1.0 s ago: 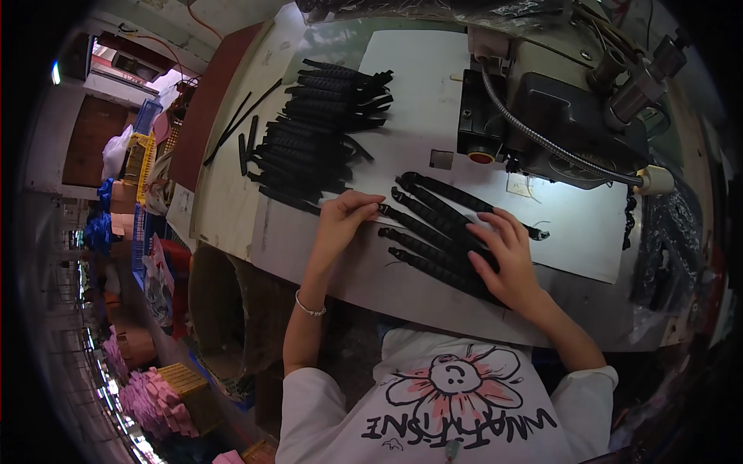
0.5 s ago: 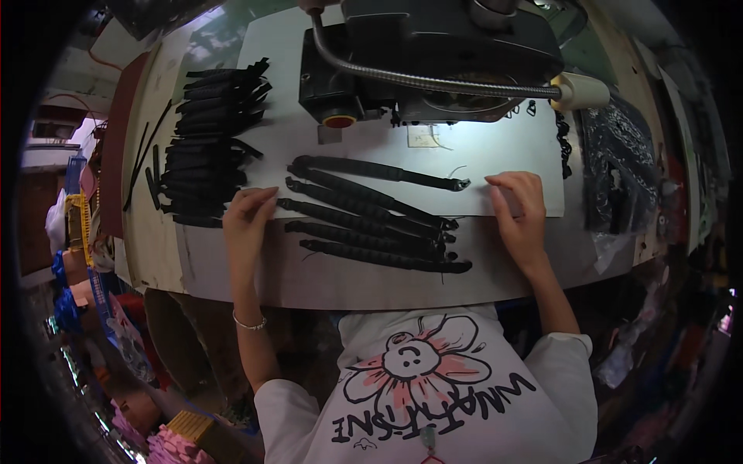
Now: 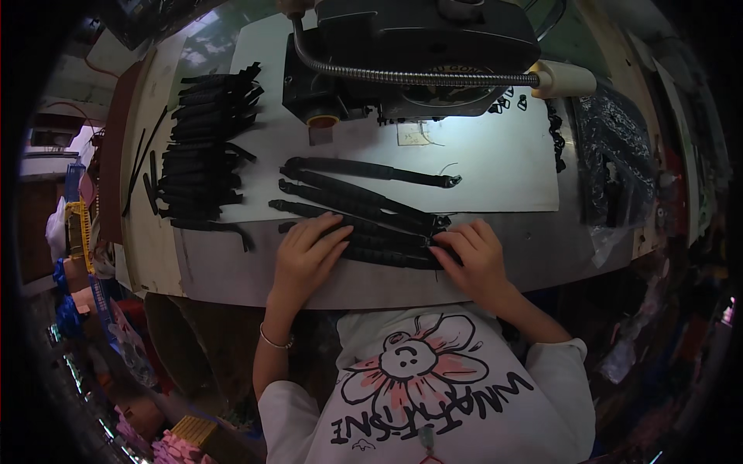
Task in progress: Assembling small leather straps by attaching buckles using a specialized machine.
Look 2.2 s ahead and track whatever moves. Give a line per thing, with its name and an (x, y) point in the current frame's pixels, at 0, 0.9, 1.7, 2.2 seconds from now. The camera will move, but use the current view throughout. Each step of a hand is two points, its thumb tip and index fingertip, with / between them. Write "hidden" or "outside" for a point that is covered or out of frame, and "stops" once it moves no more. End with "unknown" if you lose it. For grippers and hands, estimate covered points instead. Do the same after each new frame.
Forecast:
left hand: (340, 241)/(344, 227) (352, 255)/(350, 229) (314, 288)/(277, 248) (536, 448)/(581, 443)
right hand: (438, 250)/(442, 239) (472, 216)/(474, 208) (338, 235)/(337, 218) (544, 322)/(567, 314)

